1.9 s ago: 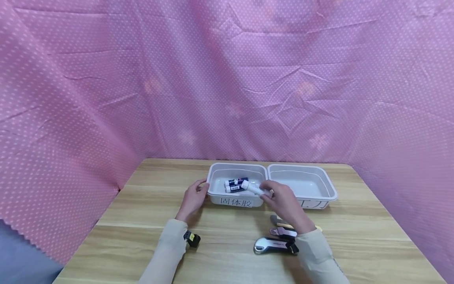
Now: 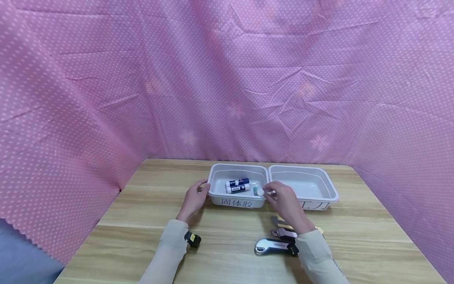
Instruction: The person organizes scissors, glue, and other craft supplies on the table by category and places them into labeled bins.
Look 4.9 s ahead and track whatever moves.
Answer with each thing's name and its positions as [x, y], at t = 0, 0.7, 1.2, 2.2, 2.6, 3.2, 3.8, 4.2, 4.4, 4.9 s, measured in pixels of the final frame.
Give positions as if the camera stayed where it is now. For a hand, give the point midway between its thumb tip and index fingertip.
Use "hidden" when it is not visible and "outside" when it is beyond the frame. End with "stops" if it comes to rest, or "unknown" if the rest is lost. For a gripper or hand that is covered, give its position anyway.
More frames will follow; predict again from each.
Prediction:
silver and black utility knife with rounded head: [278, 247] [278, 247] [278, 247] [278, 247] [278, 247] [278, 247] [281, 248] [281, 249] [281, 249] [285, 237]
right hand: [261, 193] [260, 193] [263, 192] [276, 217] [281, 233] [287, 250] [289, 252] [288, 251] [288, 251] [291, 240]

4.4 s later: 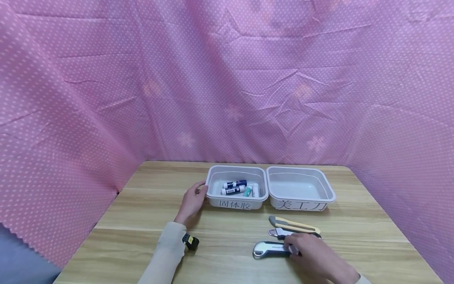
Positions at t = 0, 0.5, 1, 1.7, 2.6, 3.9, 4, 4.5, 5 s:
silver and black utility knife with rounded head: [278, 249] [282, 237] [285, 218] [290, 193] [294, 183] [292, 188] [292, 189] [292, 196] [292, 196]
right hand: [285, 251] [288, 241] [291, 223] [295, 198] [299, 188] [299, 191] [299, 192] [297, 187] [296, 187]

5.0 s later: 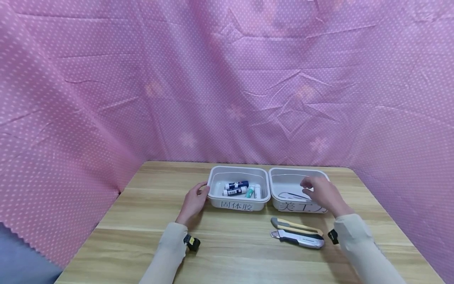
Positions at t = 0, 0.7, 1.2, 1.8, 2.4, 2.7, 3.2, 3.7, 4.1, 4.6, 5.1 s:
silver and black utility knife with metal tip: [298, 239] [298, 239] [298, 239] [298, 239] [298, 239] [298, 239] [298, 240] [297, 241] [297, 238] [297, 222] [299, 204]
right hand: [298, 188] [294, 193] [294, 201] [298, 223] [303, 240] [305, 243] [303, 245] [302, 245] [303, 240] [303, 224] [305, 210]

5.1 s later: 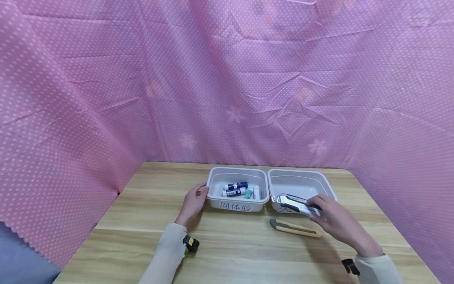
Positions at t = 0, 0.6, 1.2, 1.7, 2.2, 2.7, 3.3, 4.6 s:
silver and black utility knife with metal tip: [298, 205] [297, 191] [299, 186] [300, 188] [299, 189] [297, 193] stops
right hand: [304, 211] [305, 200] [307, 195] [306, 193] [306, 194] [304, 193] [303, 192] [302, 227]

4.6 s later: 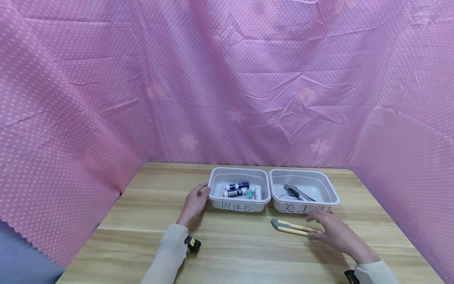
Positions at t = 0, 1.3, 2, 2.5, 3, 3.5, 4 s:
yellow utility knife with gray tip: [297, 230] [295, 228] [293, 207] [293, 184] [295, 169] [295, 175] [298, 184]
right hand: [303, 228] [302, 235] [301, 217] [301, 195] [303, 181] [303, 183] [305, 188]

